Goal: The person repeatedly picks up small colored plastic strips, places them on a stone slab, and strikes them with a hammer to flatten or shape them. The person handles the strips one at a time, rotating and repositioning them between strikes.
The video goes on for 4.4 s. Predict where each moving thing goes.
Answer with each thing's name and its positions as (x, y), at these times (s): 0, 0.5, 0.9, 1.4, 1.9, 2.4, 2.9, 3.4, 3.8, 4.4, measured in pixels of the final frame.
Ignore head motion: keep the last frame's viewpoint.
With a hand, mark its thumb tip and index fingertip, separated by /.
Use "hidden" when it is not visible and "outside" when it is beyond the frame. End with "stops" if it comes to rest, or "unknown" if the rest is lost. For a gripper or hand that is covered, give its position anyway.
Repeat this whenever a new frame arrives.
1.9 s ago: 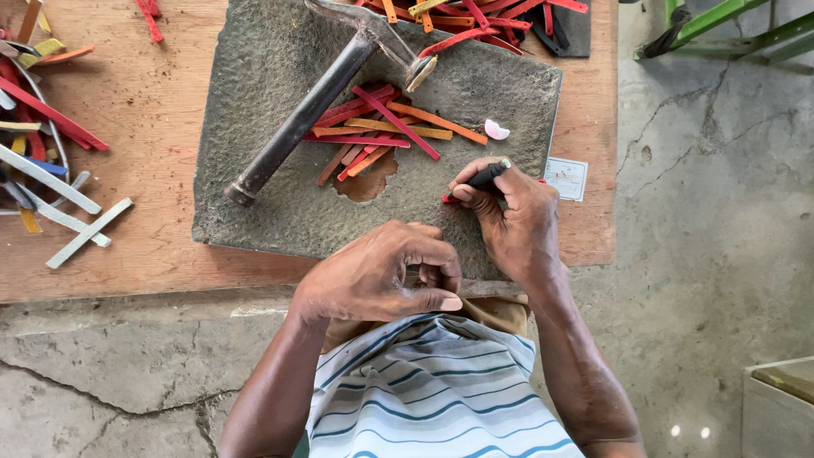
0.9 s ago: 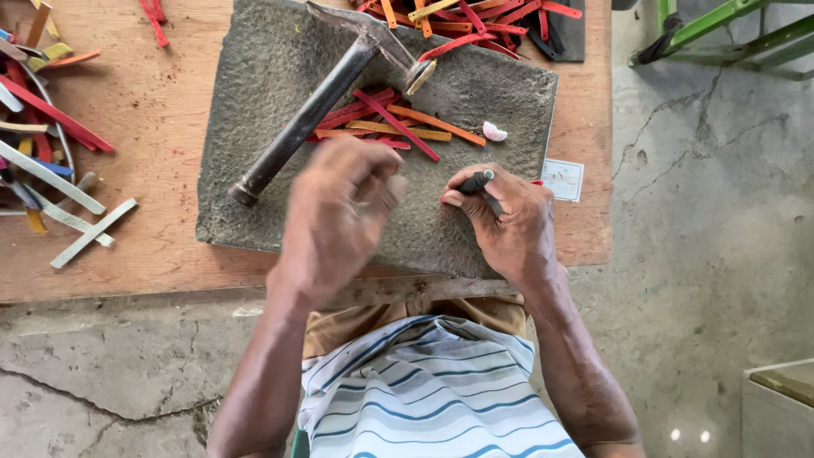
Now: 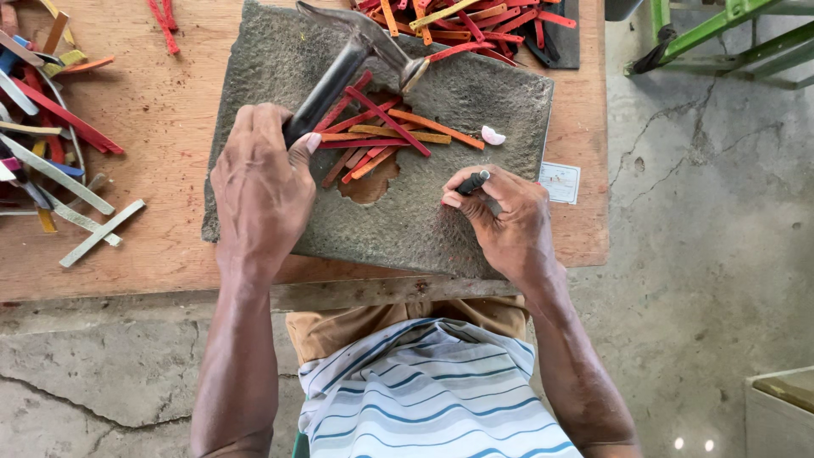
metal hammer with dark handle: (328, 92) (353, 90) (362, 101) (380, 117) (363, 51) (388, 94) (401, 119) (344, 93) (324, 110) (324, 110)
black hole punch tool: (471, 184) (474, 179) (478, 181) (470, 180) (466, 182) (463, 181) (468, 179) (469, 180) (481, 182) (487, 181)
crimson strip: (446, 201) (445, 200) (445, 201) (533, 186) (527, 186) (524, 183) (529, 182) (527, 184) (447, 197) (454, 199)
left hand: (312, 135)/(289, 128) (346, 147)/(338, 119) (353, 153)/(339, 136) (336, 149)/(343, 106) (304, 103)/(329, 49) (322, 138)/(350, 91) (341, 141)/(395, 103) (331, 123)/(312, 112) (399, 166)/(398, 161) (448, 216)/(431, 193)

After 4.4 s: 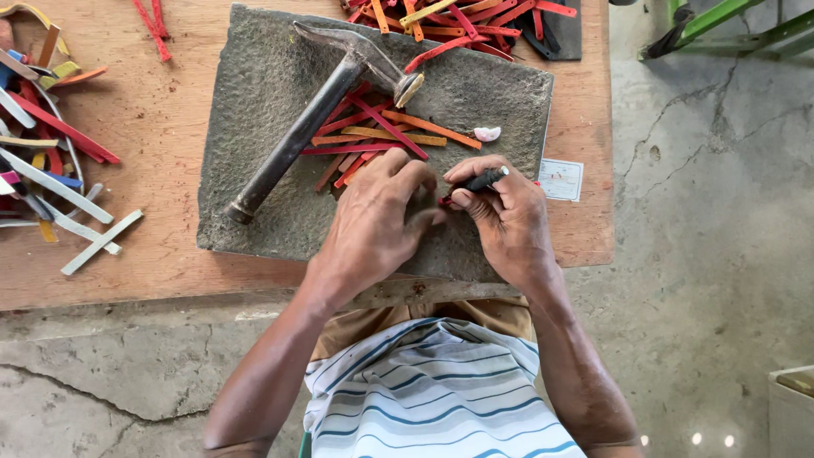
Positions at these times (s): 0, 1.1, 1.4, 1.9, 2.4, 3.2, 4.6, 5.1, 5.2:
black hole punch tool: (481, 182) (533, 202) (538, 184) (542, 179) (546, 189) (518, 187) (485, 187) stops
crimson strip: (448, 201) (465, 190) hidden hidden hidden hidden hidden hidden hidden
orange strip: (434, 129) (434, 129) (434, 129) (434, 129) (459, 122) (468, 210) (434, 203) stops
left hand: (441, 219)/(423, 196) (440, 189)/(440, 181) (392, 92)/(403, 76) (410, 128)/(415, 119) (426, 123)/(428, 106) (443, 201)/(439, 194) (429, 192)/(426, 172) stops
right hand: (452, 192)/(458, 180) (505, 203)/(511, 186) (512, 183)/(516, 173) (516, 177)/(524, 168) (518, 188)/(526, 174) (488, 190)/(501, 176) (455, 192)/(461, 187) stops

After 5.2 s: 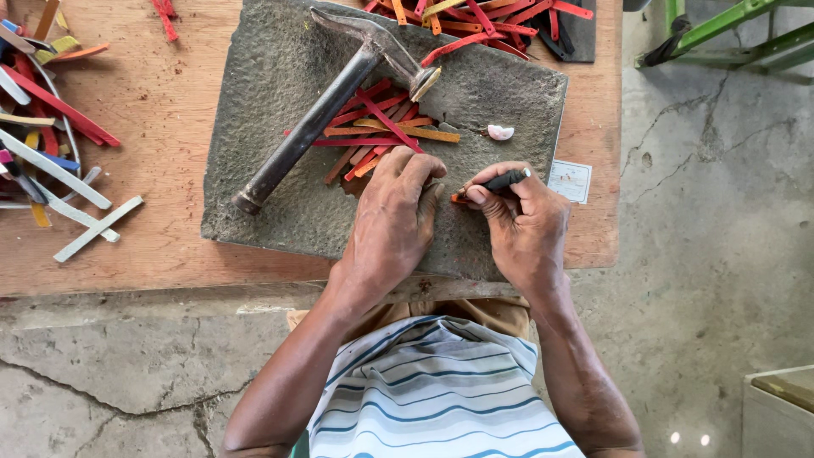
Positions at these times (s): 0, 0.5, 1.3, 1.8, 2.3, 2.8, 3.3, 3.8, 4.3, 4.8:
metal hammer with dark handle: (326, 106) (326, 106) (330, 106) (333, 99) (370, 138) (133, 10) (335, 45) (362, 94) (325, 110) (325, 110)
black hole punch tool: (499, 182) (490, 183) (483, 185) (477, 180) (470, 184) (473, 180) (471, 183) (484, 178) (502, 189) (536, 179)
orange strip: (457, 198) (455, 199) (452, 204) hidden hidden hidden hidden (450, 200) (466, 208) (483, 225)
left hand: (440, 190)/(438, 168) (343, 135)/(332, 107) (316, 145)/(298, 133) (319, 143)/(310, 135) (360, 166)/(370, 111) (328, 135)/(365, 83) (326, 123)/(332, 33) (343, 114)/(342, 85) (455, 217)/(446, 171) (470, 214)/(461, 181)
right hand: (471, 188)/(477, 182) (460, 188)/(471, 184) (452, 194)/(462, 186) (447, 190)/(459, 183) (446, 191)/(452, 181) (446, 190)/(452, 184) (449, 192)/(453, 186) (454, 183)/(467, 180) (468, 190)/(480, 185) (514, 184)/(521, 175)

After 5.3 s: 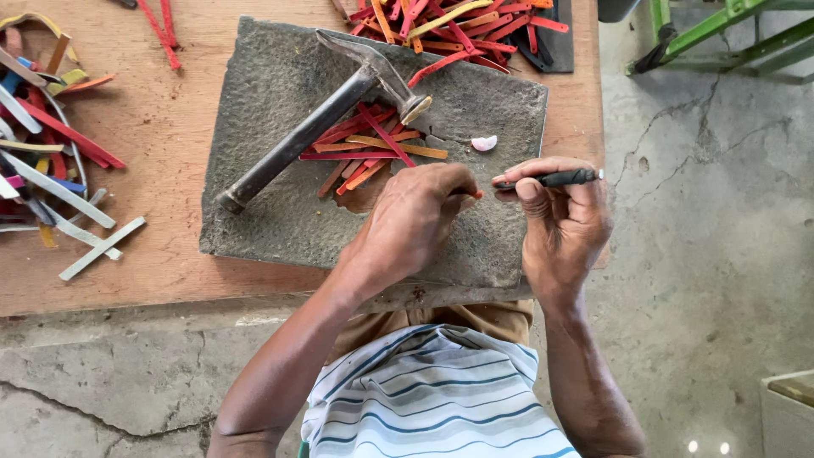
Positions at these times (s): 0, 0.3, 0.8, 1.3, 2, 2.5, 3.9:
metal hammer with dark handle: (318, 125) (318, 125) (318, 125) (318, 125) (318, 125) (332, 110) (378, 115)
black hole punch tool: (551, 179) (527, 191) (512, 182) (507, 186) (508, 183) (495, 185) (483, 182)
orange strip: (474, 193) (453, 194) (461, 193) (461, 198) (460, 201) (419, 219) (419, 219)
left hand: (464, 197)/(475, 189) (455, 205)/(456, 182) (436, 222)/(457, 197) (422, 225)/(459, 200) (427, 223)/(456, 201) (329, 141)/(306, 112) (353, 130)/(421, 79)
right hand: (523, 183)/(528, 172) (499, 196)/(506, 187) (486, 185)/(495, 177) (481, 190)/(489, 183) (480, 189)/(488, 182) (467, 194)/(475, 185) (459, 191)/(463, 187)

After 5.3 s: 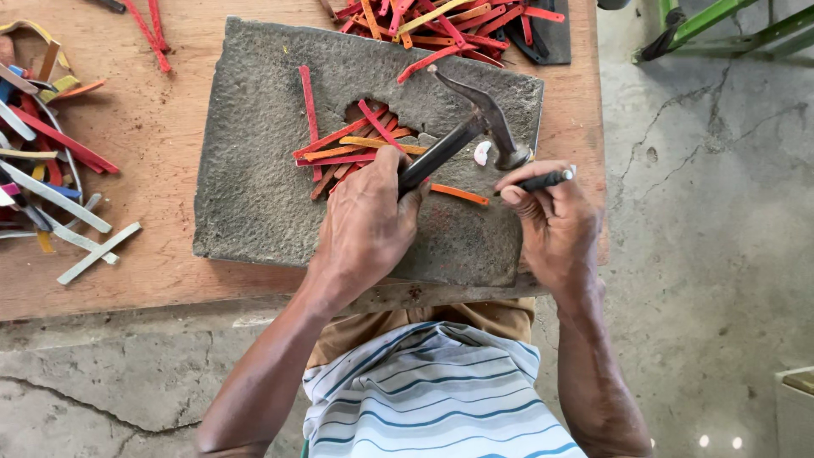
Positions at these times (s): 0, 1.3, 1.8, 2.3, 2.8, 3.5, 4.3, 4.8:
metal hammer with dark handle: (435, 156) (349, 134) (349, 134) (345, 132) (345, 132) (309, 95) outside (170, 66)
black hole punch tool: (537, 182) (518, 137) (474, 199) (462, 202) (458, 202) (441, 204) stops
orange strip: (452, 192) (464, 216) (436, 216) (424, 218) (421, 219) (461, 216) (510, 212) (506, 211)
left hand: (420, 190)/(403, 170) (433, 225)/(426, 209) (427, 226)/(424, 213) (344, 182)/(338, 169) (358, 192)/(323, 155) (319, 163)/(313, 134) (61, 156)/(70, 73) (173, 126)/(162, 29)
right hand: (505, 188)/(512, 183) (488, 138)/(501, 139) (446, 210)/(449, 196) (434, 213)/(437, 203) (432, 214)/(432, 208) (421, 216)/(424, 207) (420, 215)/(425, 213) (422, 217)/(425, 214)

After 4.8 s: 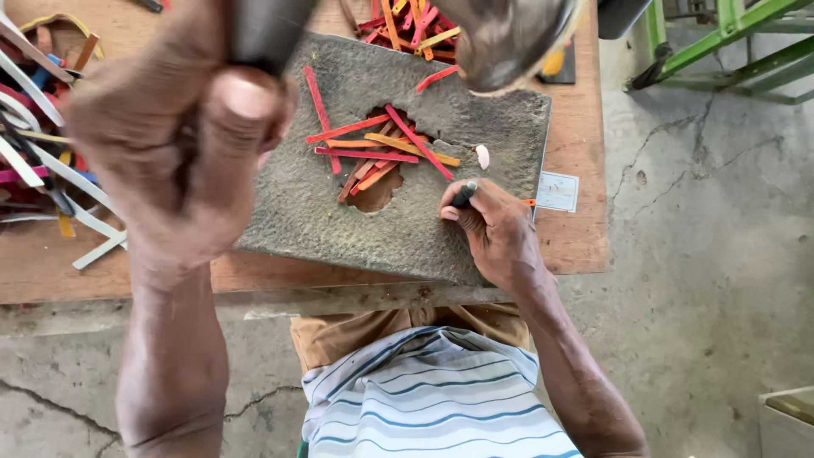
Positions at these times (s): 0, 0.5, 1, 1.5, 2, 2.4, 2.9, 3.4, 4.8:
metal hammer with dark handle: (273, 25) (392, 114) (357, 138) stops
black hole punch tool: (463, 196) (471, 193) (494, 181) (569, 208) (529, 192) (536, 188) (532, 186) (531, 184) (567, 191)
orange strip: (529, 202) (528, 199) (453, 211) (494, 153) hidden hidden hidden hidden hidden
curved red strip: (461, 64) (461, 64) (461, 64) (461, 64) (480, 65) (523, 71) hidden hidden hidden
mustard yellow strip: (413, 149) (413, 149) (413, 149) (413, 149) (413, 149) (413, 149) (413, 149) hidden (497, 205)
left hand: (274, 76)/outside (386, 135)/(391, 92) (409, 153)/(400, 139) (438, 154)/(450, 156) (438, 66)/(443, 51) (500, 93)/(496, 87) (484, 19)/(482, 11) (433, 145)/(451, 123) (473, 220)/(473, 207)
right hand: (447, 206)/(451, 203) (451, 202)/(452, 198) (468, 191)/(467, 189) (545, 213)/(548, 198) (502, 199)/(505, 189) (510, 195)/(511, 187) (508, 196)/(508, 186) (509, 192)/(507, 183) (543, 197)/(541, 187)

